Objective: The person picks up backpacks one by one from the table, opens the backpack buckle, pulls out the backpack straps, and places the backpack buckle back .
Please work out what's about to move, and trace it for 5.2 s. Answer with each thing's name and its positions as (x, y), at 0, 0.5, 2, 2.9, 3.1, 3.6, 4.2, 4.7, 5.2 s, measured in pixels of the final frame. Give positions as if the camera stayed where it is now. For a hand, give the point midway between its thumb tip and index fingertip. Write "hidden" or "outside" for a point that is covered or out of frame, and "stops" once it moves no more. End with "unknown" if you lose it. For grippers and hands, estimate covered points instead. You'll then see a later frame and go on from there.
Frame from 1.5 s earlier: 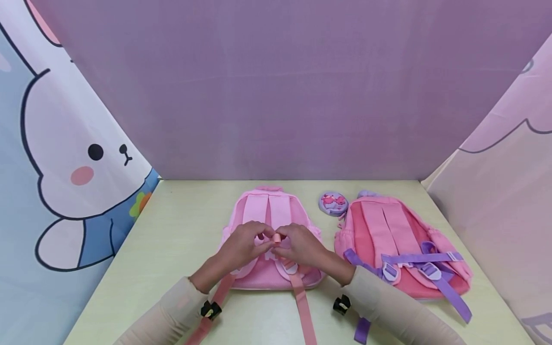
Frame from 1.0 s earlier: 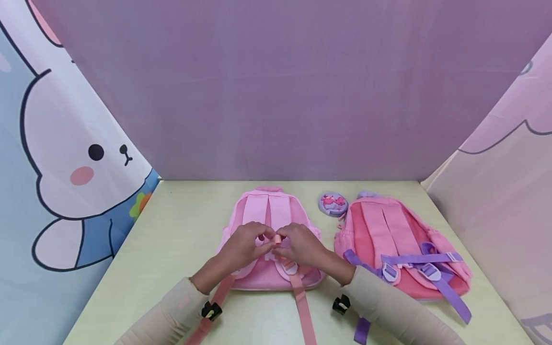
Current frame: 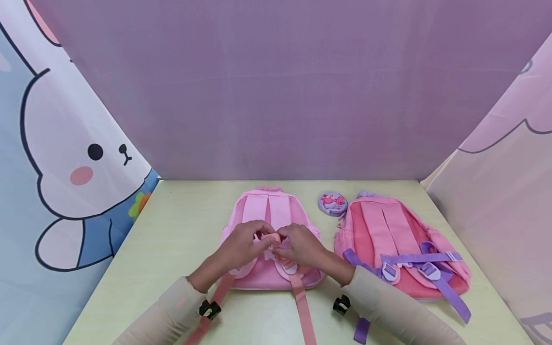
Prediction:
peach-pink backpack chest strap with slider buckle: (273, 240) (274, 241) (276, 245) (276, 245) (277, 245) (278, 245) (280, 247) stops
left hand: (275, 239) (278, 237) (265, 253) stops
right hand: (271, 249) (272, 249) (271, 248) (272, 249) (274, 249) (277, 249) (283, 250) (288, 250) (292, 251)

